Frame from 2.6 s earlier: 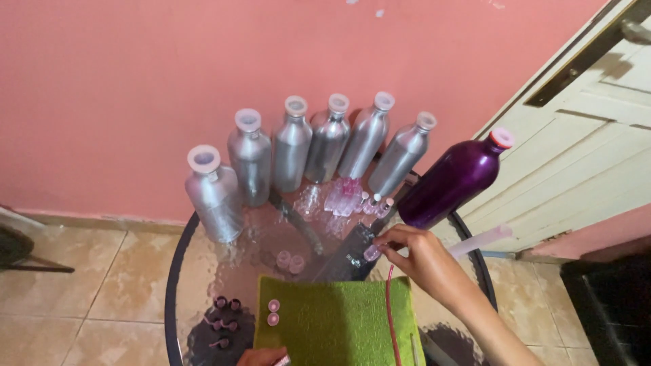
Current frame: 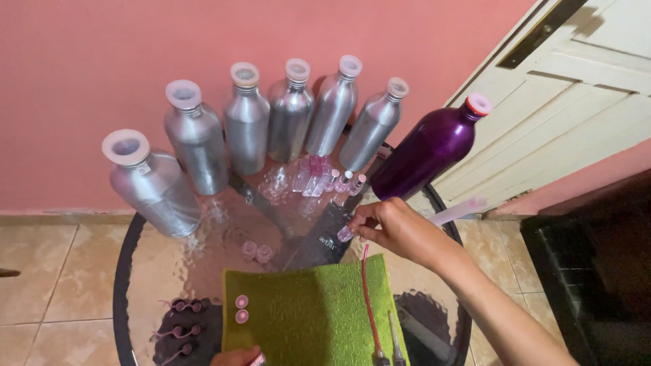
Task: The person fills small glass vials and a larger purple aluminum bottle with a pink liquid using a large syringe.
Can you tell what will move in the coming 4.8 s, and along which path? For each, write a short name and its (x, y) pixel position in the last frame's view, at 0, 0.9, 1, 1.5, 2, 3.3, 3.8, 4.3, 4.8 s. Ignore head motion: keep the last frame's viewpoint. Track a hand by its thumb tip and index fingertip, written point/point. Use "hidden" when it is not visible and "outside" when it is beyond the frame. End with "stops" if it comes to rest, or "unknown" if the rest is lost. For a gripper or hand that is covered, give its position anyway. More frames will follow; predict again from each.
small glass vial: (347, 233) (347, 239) (348, 240) (352, 239) (350, 236) (325, 346) (326, 341) (338, 354) (332, 342)
shiny vial cap: (258, 360) (259, 345) (259, 342) (256, 340) (274, 340) (276, 344) (276, 341) outside outside
left hand: (257, 345)/(253, 360) (257, 345)/(262, 330) (257, 342)/(262, 327) (257, 329)/(258, 334) (277, 346)/(280, 326) (274, 350)/(281, 337) (275, 349)/(282, 336) outside (340, 351)/(325, 327)
right hand: (352, 232)/(347, 231) (352, 237)/(356, 241) (353, 240)/(354, 241) (354, 239)/(359, 240) (350, 238)/(351, 237) (331, 354)/(328, 353) (331, 353)/(331, 352) outside/(332, 355) outside/(384, 357)

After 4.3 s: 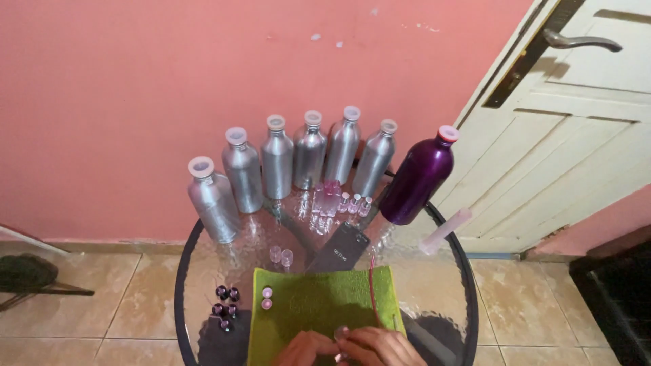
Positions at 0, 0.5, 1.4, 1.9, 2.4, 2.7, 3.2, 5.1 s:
small glass vial: (342, 334) (338, 326) (353, 362) outside outside outside outside (373, 210)
shiny vial cap: (339, 357) (385, 341) outside outside outside outside outside (377, 203)
left hand: (341, 365)/(347, 358) (348, 343)/(335, 321) outside outside outside outside outside outside/(354, 342)
right hand: outside/(337, 333) (394, 360)/(379, 336) outside outside outside outside outside (392, 222)/(394, 215)

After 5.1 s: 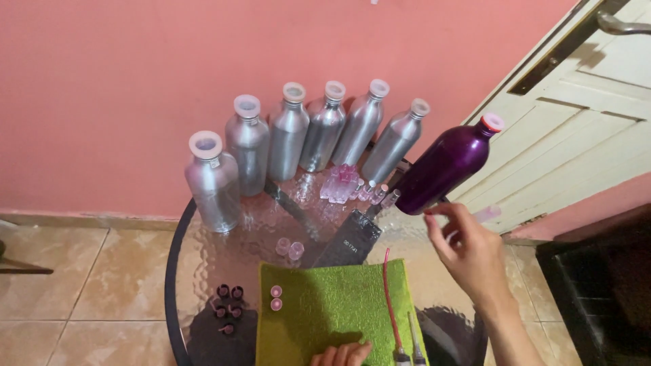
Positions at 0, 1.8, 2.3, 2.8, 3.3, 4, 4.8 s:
purple aluminum bottle: (445, 169) (445, 169) (448, 167) (479, 237) (545, 314) (542, 320) (541, 324)
pink and red bottle stopper: (491, 123) (491, 123) (491, 123) (533, 195) (611, 267) (623, 274) (646, 286)
right hand: (429, 223)/(432, 215) (476, 209)/(492, 198) (428, 194)/(465, 170) (459, 267)/(499, 239) (592, 306)/outside (596, 262)/(609, 253) (628, 277)/(620, 243)

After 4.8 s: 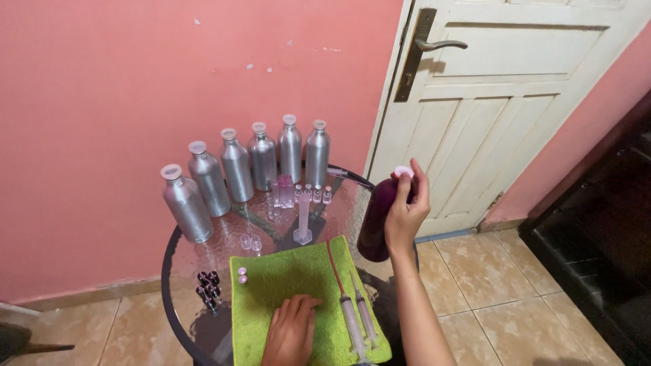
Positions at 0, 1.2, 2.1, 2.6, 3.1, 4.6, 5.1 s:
left hand: (310, 316)/(319, 303) outside/(357, 360) outside outside outside outside outside
right hand: (409, 175)/(412, 161) outside/(349, 365) outside outside outside outside outside

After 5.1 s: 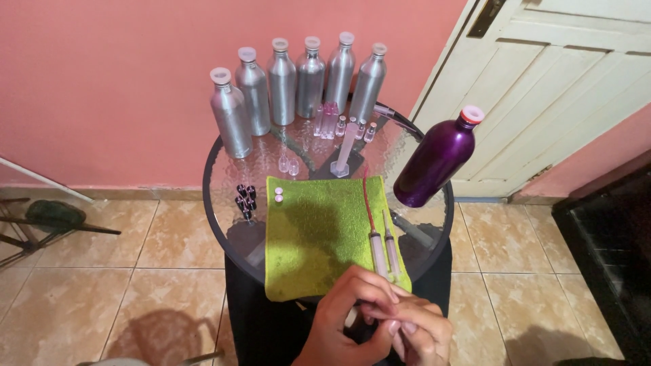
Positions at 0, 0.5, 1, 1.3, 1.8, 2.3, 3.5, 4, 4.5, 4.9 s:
left hand: (393, 314)/(392, 311) (383, 311)/(381, 312) (376, 309)/(371, 317) (376, 305)/(371, 309) (384, 300)/(380, 296) (317, 247)/(326, 233) (339, 243)/(338, 240) (340, 243)/(340, 242) stops
right hand: (402, 320)/(368, 311) (394, 324)/(362, 305) (388, 323)/(360, 315) (383, 322)/(366, 317) (394, 308)/(375, 297) (416, 266)/(401, 251) (456, 106)/(473, 97) (474, 109)/(464, 114) (464, 103)/(479, 119) (465, 112)/(457, 103)

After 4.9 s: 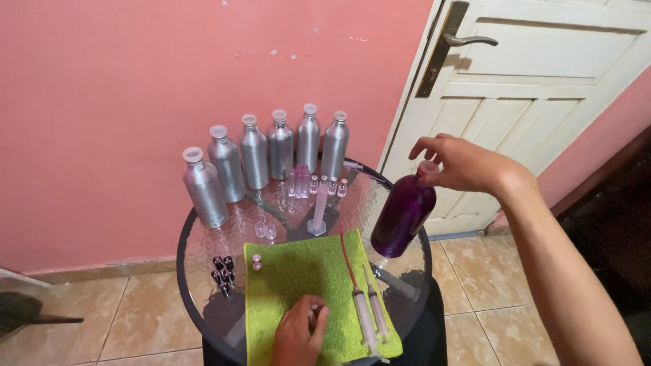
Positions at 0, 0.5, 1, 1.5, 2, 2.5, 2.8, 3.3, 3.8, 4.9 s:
pink and red bottle stopper: (428, 168) (429, 167) (360, 245) (326, 265) (333, 267) stops
large syringe with red tube: (364, 318) (364, 318) (364, 318) (364, 318) (364, 318) (366, 310) (507, 318) (601, 214) (565, 158) (441, 148)
left hand: (326, 311)/(323, 310) (326, 312)/(323, 311) (327, 313)/(323, 313) (326, 313)/(323, 312) (327, 313)/(325, 313) (328, 313)/(325, 313) (344, 322)/(344, 320) (392, 348)/(391, 336) (392, 344)/(392, 336) (347, 320)/(342, 307)
right hand: (420, 172)/(412, 164) (423, 173)/(418, 173) (362, 258)/(357, 242) (324, 279)/(327, 261) (375, 358)/(360, 342) (367, 363)/(358, 335) (534, 364)/(540, 333) outside (649, 172)/(601, 139) (452, 120)/(456, 123)

